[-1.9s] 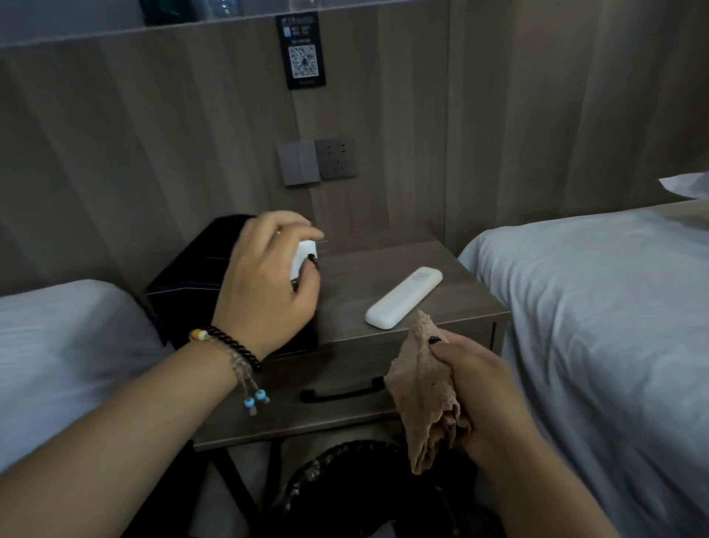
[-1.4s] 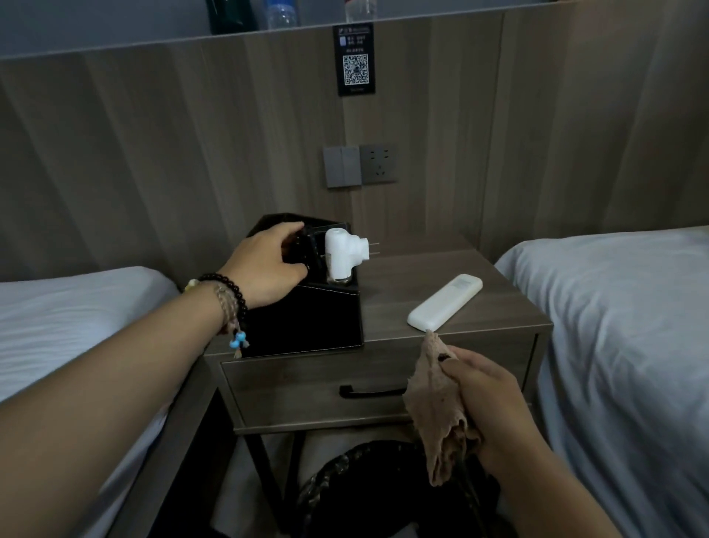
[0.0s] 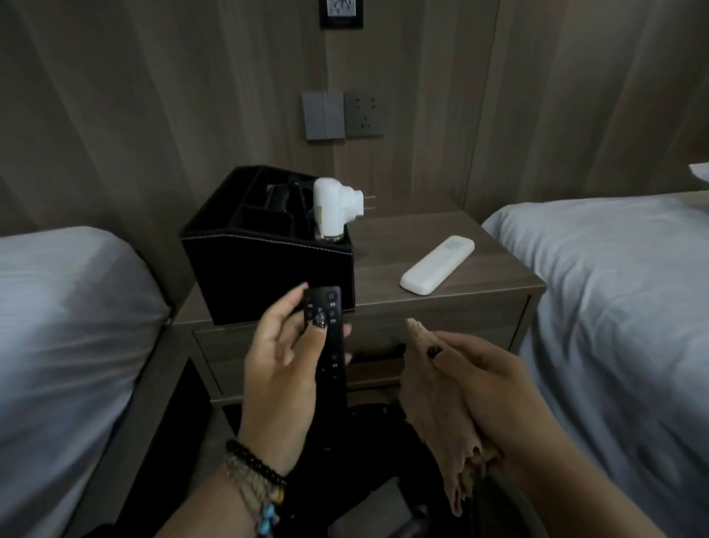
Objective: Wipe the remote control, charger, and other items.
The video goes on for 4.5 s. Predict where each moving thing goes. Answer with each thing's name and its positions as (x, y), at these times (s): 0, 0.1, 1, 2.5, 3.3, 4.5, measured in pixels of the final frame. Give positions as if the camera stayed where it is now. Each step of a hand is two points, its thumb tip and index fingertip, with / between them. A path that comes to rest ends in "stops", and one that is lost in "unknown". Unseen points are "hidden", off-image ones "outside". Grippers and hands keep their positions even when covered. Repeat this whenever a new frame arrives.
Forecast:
beige cleaning cloth: (441, 416) (432, 430) (326, 410) (360, 331) (354, 358) (397, 379)
curved black remote control: (327, 361) (340, 386) (333, 358) (372, 377) (338, 322) (364, 350)
left hand: (326, 316)/(309, 282) (337, 338)/(333, 311) (313, 342)/(363, 344) (368, 336)/(408, 330) (311, 294)/(359, 281) (320, 297)/(381, 301)
right hand: (433, 349)/(417, 343) (425, 359)/(409, 354) (352, 438)/(333, 395) (390, 354)/(378, 326) (379, 384)/(370, 354) (421, 410)/(407, 375)

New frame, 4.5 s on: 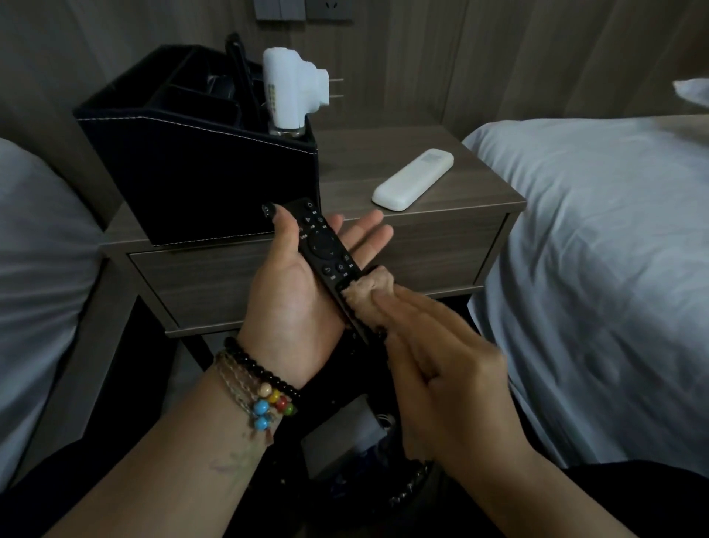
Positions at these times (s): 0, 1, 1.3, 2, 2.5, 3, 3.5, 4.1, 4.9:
beige cleaning cloth: (369, 295) (337, 261) (346, 248) (419, 328) (457, 336) (517, 313) (542, 315) (514, 328) (460, 349)
curved black remote control: (332, 266) (345, 314) (349, 339) (353, 309) (356, 308) (459, 134) (475, 170) (455, 188) (455, 188)
left hand: (278, 204)/(352, 212) (313, 255)/(373, 252) (341, 289)/(379, 279) (341, 290)/(366, 327) (338, 273)/(376, 315) (467, 147)/(456, 119) (474, 179)/(451, 172) (447, 171)/(443, 150) (262, 101)/(228, 23)
right hand: (395, 326)/(380, 291) (367, 290)/(355, 257) (372, 278)/(364, 243) (407, 262)/(385, 229) (444, 277)/(421, 245) (517, 242)/(498, 215) (561, 242)/(528, 220) (520, 250)/(488, 239) (451, 269)/(425, 250)

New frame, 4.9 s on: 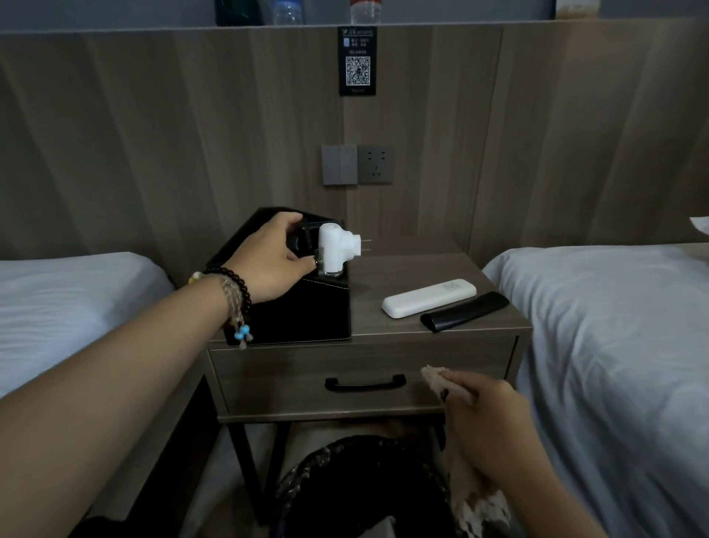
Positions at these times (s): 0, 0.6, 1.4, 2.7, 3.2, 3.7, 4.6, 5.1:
beige cleaning cloth: (465, 466) (467, 468) (514, 467) hidden hidden hidden (387, 415) (347, 373)
white plug-in diffuser: (337, 249) (337, 249) hidden hidden hidden hidden (354, 356) (321, 350)
black remote with white stickers: (304, 240) (300, 219) (345, 249) stops
left hand: (316, 256)/(302, 212) (298, 180)/(286, 160) (362, 321)/(370, 291) unknown
right hand: (456, 386)/(434, 366) (458, 388)/(435, 368) (470, 406)/(472, 413) unknown

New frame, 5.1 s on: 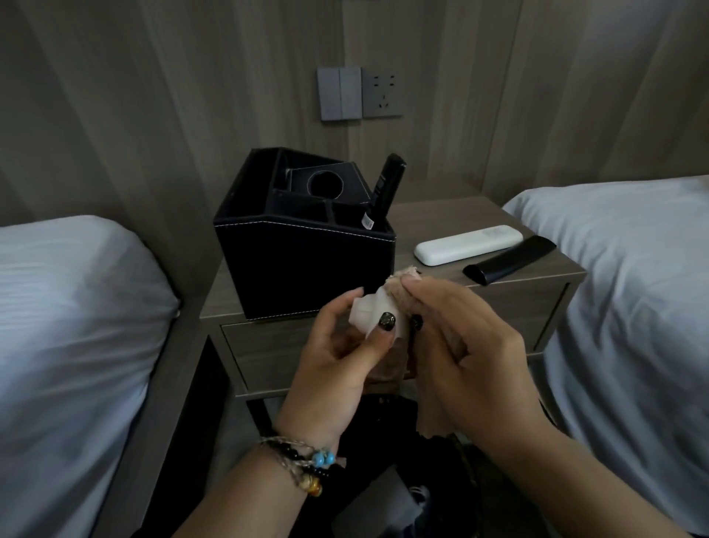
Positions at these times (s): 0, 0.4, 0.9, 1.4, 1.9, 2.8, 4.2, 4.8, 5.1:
beige cleaning cloth: (415, 344) (457, 365) (504, 362) (487, 343) (491, 386) (496, 395) (502, 415) (524, 400) (511, 396)
white plug-in diffuser: (374, 318) (411, 319) (452, 311) (441, 290) (441, 287) (448, 292) (463, 313) (422, 302) (443, 312)
left hand: (396, 332)/(375, 294) (428, 322)/(404, 295) (481, 330)/(447, 291) (444, 305)/(439, 273) (467, 317)/(426, 266) (468, 329)/(432, 267) (492, 359)/(464, 300) (457, 319)/(413, 281) (480, 342)/(447, 291)
right hand: (424, 321)/(404, 282) (457, 324)/(435, 286) (502, 307)/(478, 267) (501, 329)/(478, 295) (495, 327)/(482, 283) (483, 340)/(450, 306) (487, 346)/(467, 334) (507, 352)/(492, 315) (503, 346)/(487, 306)

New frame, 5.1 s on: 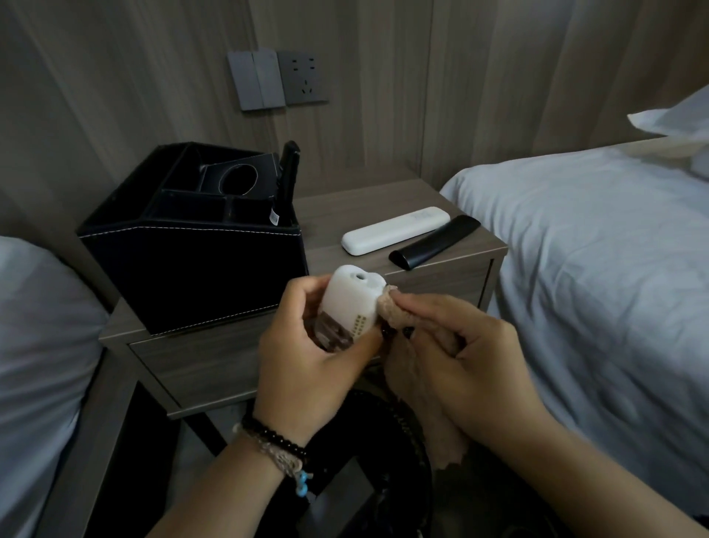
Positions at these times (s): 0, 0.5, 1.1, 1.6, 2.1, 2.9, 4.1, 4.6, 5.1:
beige cleaning cloth: (419, 383) (415, 364) (450, 377) (444, 409) (432, 428) (469, 386) (443, 383) (449, 385) (471, 346)
white plug-in diffuser: (349, 305) (354, 305) (365, 317) (379, 315) (359, 310) (372, 311) (375, 340) (385, 257) (362, 170)
left hand: (388, 332)/(350, 283) (407, 339)/(349, 286) (368, 308)/(386, 317) (399, 347)/(378, 283) (389, 337)/(362, 297) (401, 333)/(373, 278) (356, 318)/(385, 329) (433, 256)/(400, 247) (398, 176)/(360, 168)
right hand: (412, 333)/(390, 294) (416, 326)/(397, 289) (437, 315)/(417, 279) (422, 353)/(401, 321) (412, 361)/(387, 343) (465, 331)/(444, 301) (437, 323)/(405, 290) (432, 318)/(410, 294) (465, 292)/(449, 271)

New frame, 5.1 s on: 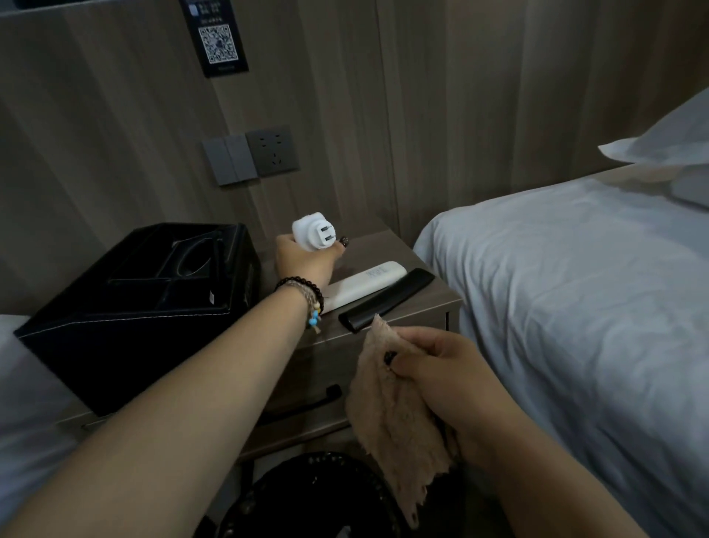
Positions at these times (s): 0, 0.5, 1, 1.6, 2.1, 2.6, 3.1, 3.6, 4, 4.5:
beige cleaning cloth: (393, 422) (402, 416) (365, 419) (346, 430) (347, 449) (353, 491) outside outside (283, 463) (280, 398)
white plug-in diffuser: (314, 235) (327, 249) (332, 255) stops
black remote with white stickers: (219, 270) (219, 270) (219, 270) (219, 270) (221, 260) (124, 363) (258, 456) (257, 469) (302, 494) (297, 499)
left hand: (343, 239)/(309, 234) (353, 263)/(322, 236) (344, 247)/(322, 194) (191, 249)/(202, 235) (232, 277)/(224, 236) (64, 328)/(95, 284) (233, 393)/(262, 383) (250, 403)/(260, 412) (297, 405)/(342, 408) (274, 399)/(314, 397)
right hand: (392, 360)/(367, 342) (392, 358)/(374, 337) (361, 364)/(334, 346) (345, 387)/(317, 372) (344, 394)/(313, 380) (351, 421)/(319, 411) (330, 495)/(291, 461) outside/(238, 519) (308, 486)/(284, 442) (302, 437)/(277, 387)

